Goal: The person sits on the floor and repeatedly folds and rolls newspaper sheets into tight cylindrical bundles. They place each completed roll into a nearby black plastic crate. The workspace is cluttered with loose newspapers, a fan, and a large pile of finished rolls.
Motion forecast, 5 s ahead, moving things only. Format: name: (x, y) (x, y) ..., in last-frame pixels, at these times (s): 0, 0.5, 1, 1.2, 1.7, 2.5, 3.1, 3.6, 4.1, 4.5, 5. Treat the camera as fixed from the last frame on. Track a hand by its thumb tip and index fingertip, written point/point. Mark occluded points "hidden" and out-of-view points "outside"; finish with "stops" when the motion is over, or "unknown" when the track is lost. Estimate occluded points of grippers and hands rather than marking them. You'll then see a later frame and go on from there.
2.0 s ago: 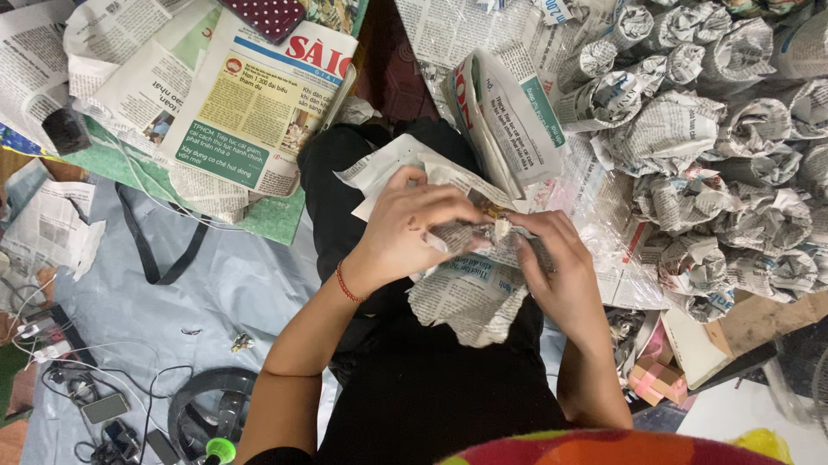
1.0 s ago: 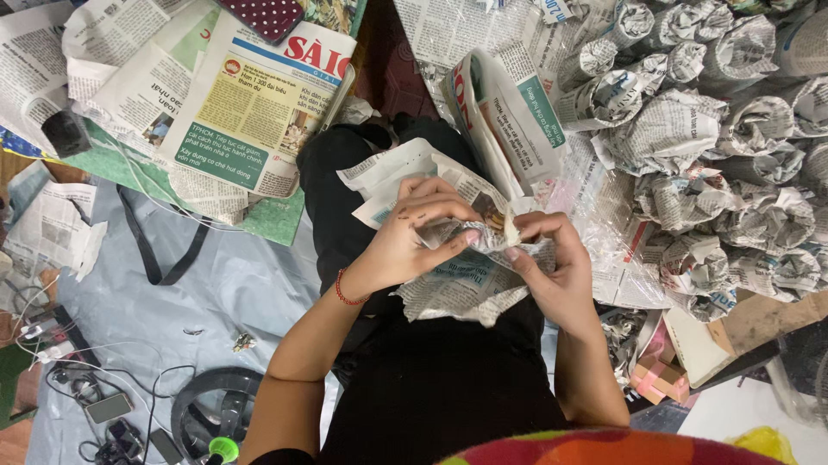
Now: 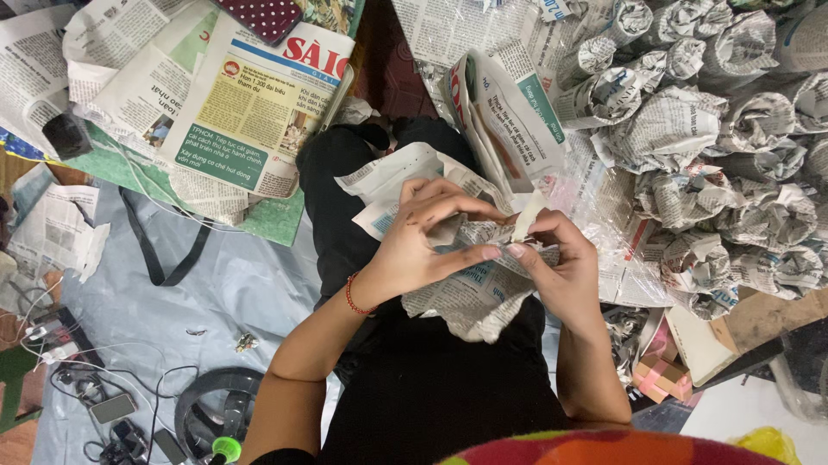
large newspaper sheets with blue stripe: (466, 245) (468, 246) (469, 250) (469, 254) (471, 258) (471, 257) (476, 220) (426, 226) (410, 222) (423, 217) (432, 224)
left hand: (491, 255)/(490, 227) (499, 237)/(490, 218) (494, 242)/(488, 218) (494, 242)/(487, 221) (495, 241)/(490, 223) (498, 249)/(497, 204) (486, 216)/(442, 170) (410, 211)/(444, 204) (351, 250)/(333, 213) (414, 276)/(436, 231) (404, 262)/(402, 259)
right hand: (509, 246)/(522, 238) (505, 243)/(536, 223) (496, 249)/(517, 213) (504, 253)/(518, 206) (510, 245)/(527, 222) (520, 232)/(521, 222) (548, 200)/(547, 195) (487, 239)/(496, 236) (425, 278)/(419, 254) (489, 243)/(460, 240) (499, 227)/(495, 222)

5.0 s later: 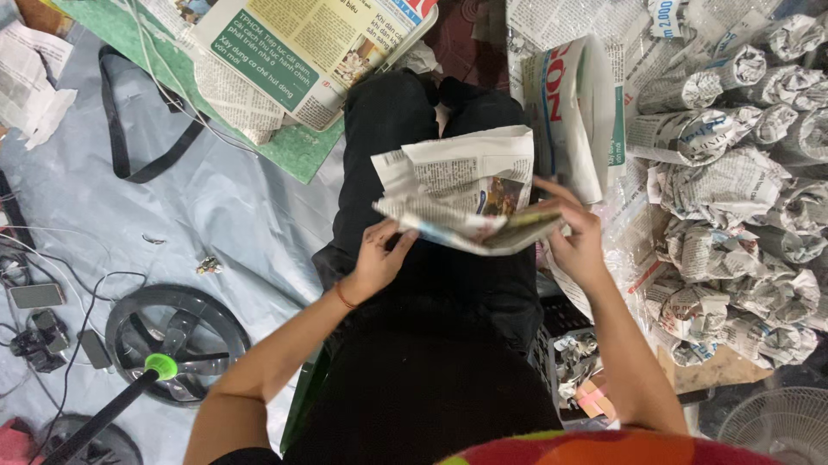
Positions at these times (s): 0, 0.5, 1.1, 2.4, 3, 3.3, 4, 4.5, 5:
large newspaper sheets with blue stripe: (463, 200) (467, 178) (461, 176) (775, 97) (553, 136) (576, 114) (564, 108) (573, 65) (562, 51)
left hand: (419, 231)/(418, 227) (408, 190)/(403, 189) (406, 194)/(398, 187) (550, 68)/(560, 85) (542, 86)/(545, 60) (552, 70)/(570, 35) (533, 144)/(583, 74) (559, 41)/(534, 22) (533, 44)/outside
right hand: (533, 222)/(528, 216) (527, 192)/(520, 188) (521, 187)/(530, 195) (800, 178)/(824, 173) (601, 126)/(628, 113) (538, 142)/(558, 105) (512, 154)/(562, 118) (524, 130)/(562, 91) (522, 92)/(547, 42)

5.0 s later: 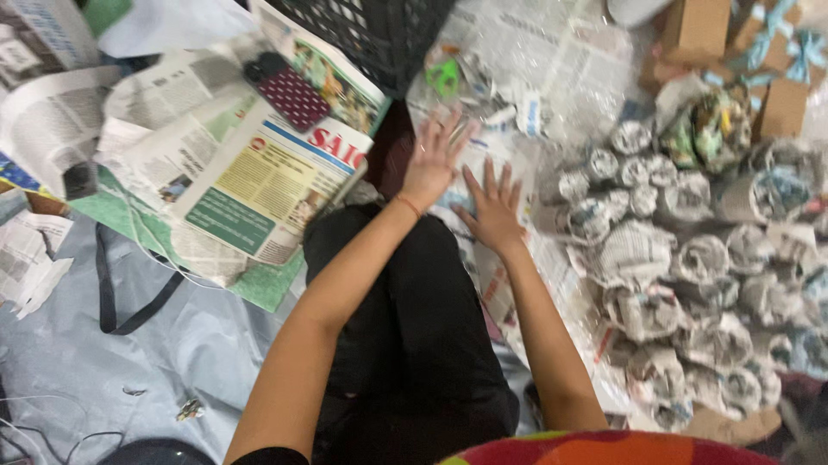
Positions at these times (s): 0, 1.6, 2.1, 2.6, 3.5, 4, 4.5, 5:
newspaper piece with red headline: hidden hidden outside (437, 74) (581, 258) (532, 239) (487, 252) (466, 236)
left hand: (456, 171)/(468, 122) outside outside (453, 130)/(424, 55) (447, 225)/(464, 212) (435, 236)/(461, 231) (459, 261)/(475, 250) (458, 248)/(475, 237)
right hand: (454, 207)/(466, 169) (318, 111)/(307, 90) outside (458, 142)/(477, 88) (592, 246)/(571, 226) (555, 262)/(557, 231) (504, 275)/(533, 255) (444, 298)/(458, 241)

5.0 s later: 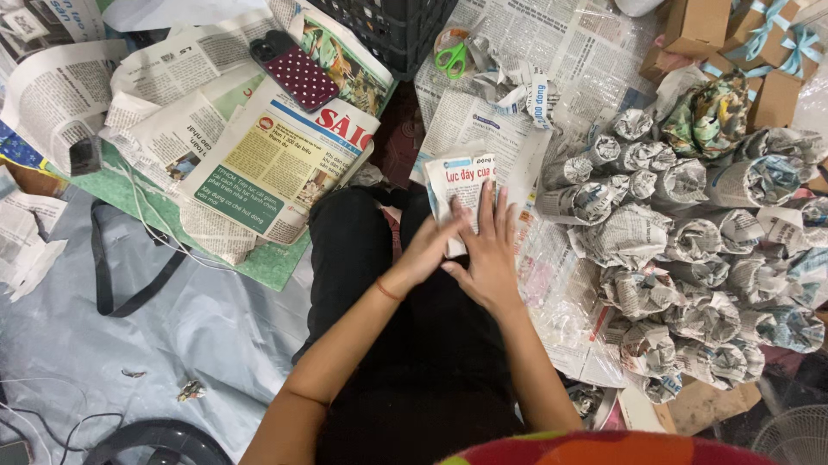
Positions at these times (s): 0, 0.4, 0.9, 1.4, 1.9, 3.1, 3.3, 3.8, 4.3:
newspaper piece with red headline: (463, 196) (495, 194) (516, 153) (500, 158) (497, 166) (502, 175) stops
newspaper piece with blue headline: hidden hidden hidden hidden hidden outside outside (524, 129) (520, 194)
left hand: (454, 214)/(470, 204) (481, 214)/(475, 171) (489, 185)/(528, 153) (481, 197)/(498, 162) (481, 203)/(493, 142) outside outside (444, 206)/(434, 147) (480, 230)/(470, 207)
right hand: (441, 259)/(454, 204) (509, 210)/(533, 192) (488, 185)/(514, 164) (482, 194)/(505, 167) (496, 205)/(521, 180) outside outside (556, 173)/(552, 169) (502, 242)/(583, 229)

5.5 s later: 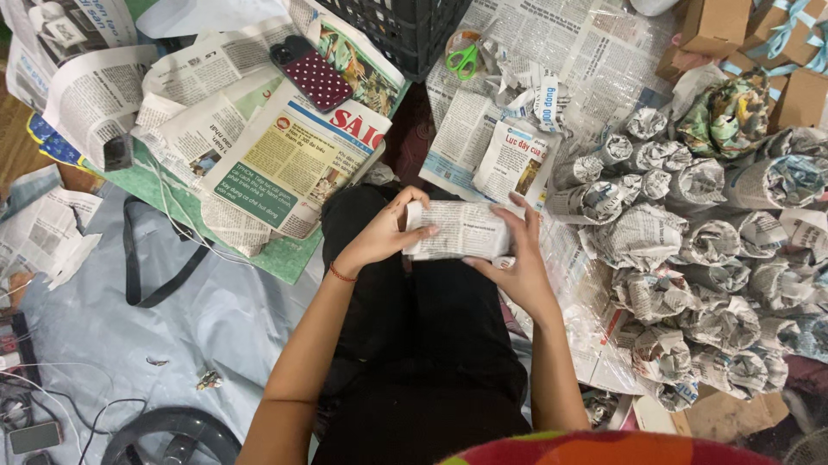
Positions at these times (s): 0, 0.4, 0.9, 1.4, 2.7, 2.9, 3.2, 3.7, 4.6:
newspaper piece with blue headline: (458, 230) (459, 224) (482, 218) (465, 235) (474, 233) (471, 242) (475, 239) (462, 271) (515, 167)
left hand: (438, 232)/(430, 208) (429, 231)/(423, 170) (430, 219)/(432, 214) (439, 206)/(438, 201) (449, 232)/(422, 164) (440, 242)/(450, 223) (445, 239)/(451, 204) (417, 239)/(431, 247) (519, 177)/(535, 148)
right hand: (470, 261)/(494, 214) (510, 221)/(505, 217) (540, 220)/(544, 212) (533, 264)/(499, 232) (486, 234)/(496, 223) (485, 249)/(493, 230) (489, 248)/(484, 241) (522, 280)/(493, 279) (485, 210)/(505, 181)

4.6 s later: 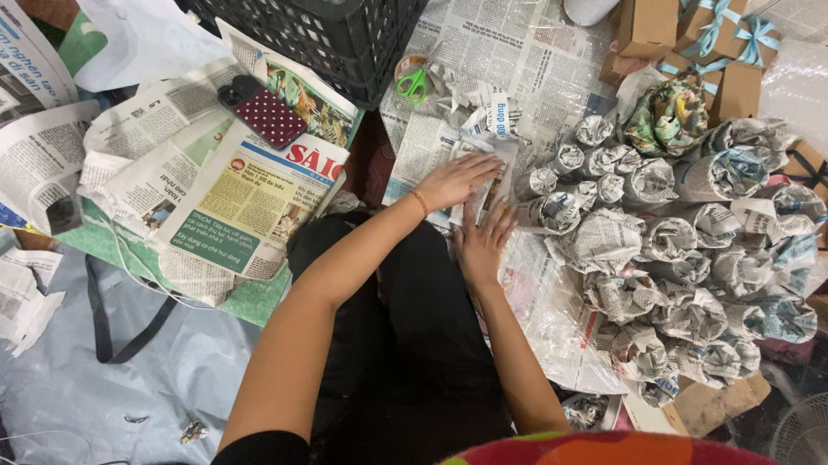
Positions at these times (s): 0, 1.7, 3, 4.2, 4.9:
newspaper piece with blue headline: (481, 181) (459, 215) stops
crumpled newspaper piece with tape: hidden outside (438, 262) (407, 285) (408, 288)
left hand: (485, 191)/(497, 163) outside (388, 265)/(395, 240) (397, 282)/(404, 257) (417, 292)/(396, 252)
right hand: (455, 226)/(471, 197) (455, 129)/(528, 65) (476, 291)/(485, 259) (424, 272)/(426, 270) (423, 275)/(429, 277)

